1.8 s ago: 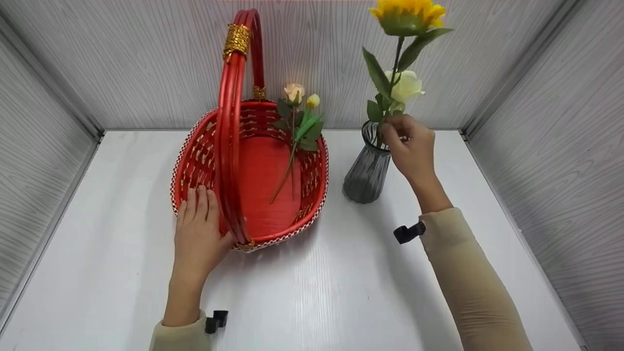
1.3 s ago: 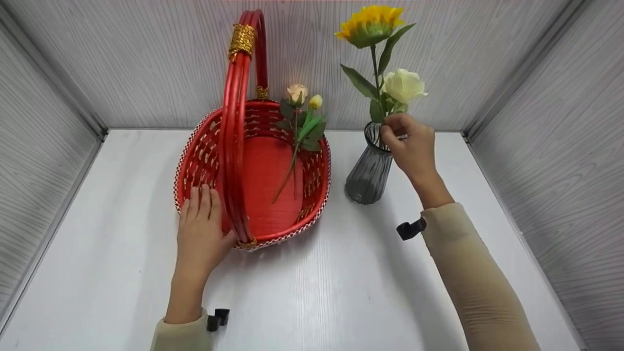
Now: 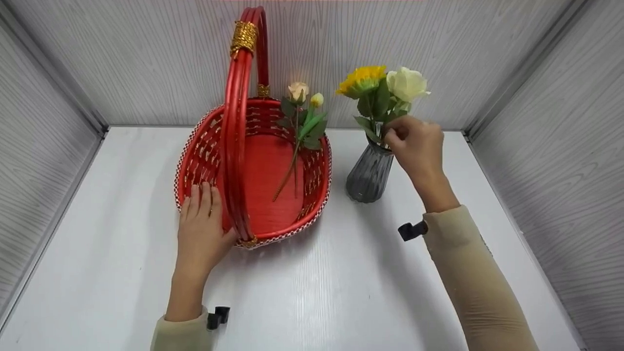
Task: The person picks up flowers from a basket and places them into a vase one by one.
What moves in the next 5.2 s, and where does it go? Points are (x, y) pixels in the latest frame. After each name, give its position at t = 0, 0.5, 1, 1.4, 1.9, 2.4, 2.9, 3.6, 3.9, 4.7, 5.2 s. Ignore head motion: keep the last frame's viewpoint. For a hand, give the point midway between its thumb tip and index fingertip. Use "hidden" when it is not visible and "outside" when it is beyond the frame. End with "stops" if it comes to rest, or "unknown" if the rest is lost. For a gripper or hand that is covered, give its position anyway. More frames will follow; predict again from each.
right hand: (386, 125) (366, 128) (329, 142) (309, 149) (294, 147) stops

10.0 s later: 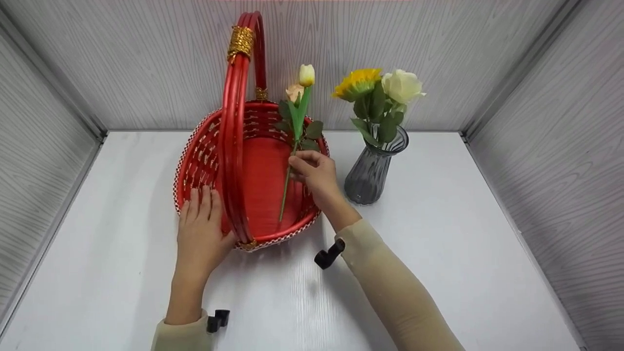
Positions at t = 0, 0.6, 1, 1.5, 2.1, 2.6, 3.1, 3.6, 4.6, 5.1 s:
pale yellow tulip: (294, 147) (306, 145) (313, 148) (314, 154) (313, 159) (329, 157) (347, 153) (367, 147) (401, 138) (416, 134)
right hand: (288, 153) (299, 150) (305, 155) (306, 164) (306, 172) (320, 169) (336, 165) (353, 159) (384, 148) (398, 142)

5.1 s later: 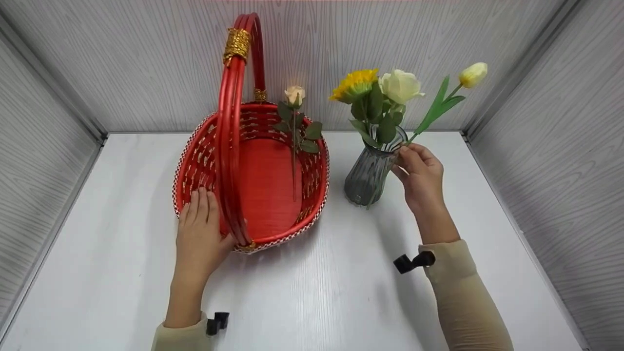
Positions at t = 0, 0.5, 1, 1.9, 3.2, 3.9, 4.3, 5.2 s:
pale yellow tulip: (415, 135) (431, 126) (451, 117) (469, 105) (426, 103) (402, 126) (399, 139) (399, 141)
right hand: (397, 143) (411, 133) (427, 121) (433, 112) (405, 119) (401, 125) (406, 126) (388, 151)

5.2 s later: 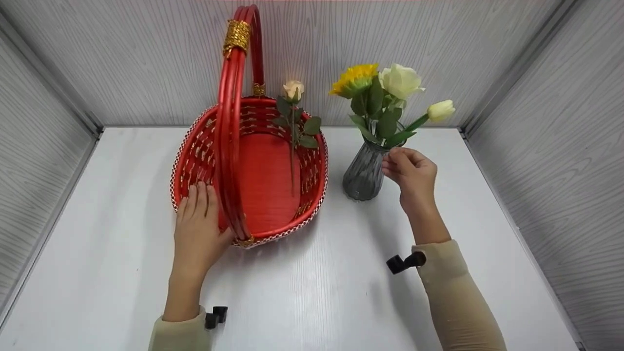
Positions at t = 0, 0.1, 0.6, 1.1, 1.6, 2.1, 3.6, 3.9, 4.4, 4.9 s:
right hand: (387, 147) (380, 149) (347, 149) (325, 143) (310, 136) (300, 137) (293, 134) (291, 136) (289, 140) (287, 142)

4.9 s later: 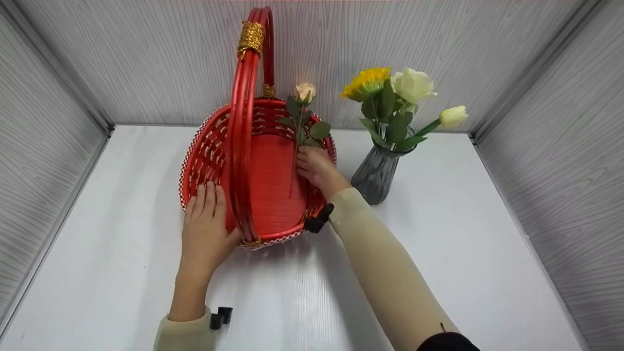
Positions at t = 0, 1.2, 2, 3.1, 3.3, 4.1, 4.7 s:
peach rose: (298, 135) (298, 137) (293, 133) (291, 125) (294, 122) (308, 128) (320, 134)
right hand: (295, 143) (291, 139) (286, 141) (284, 141) (287, 140) (301, 147) (311, 158)

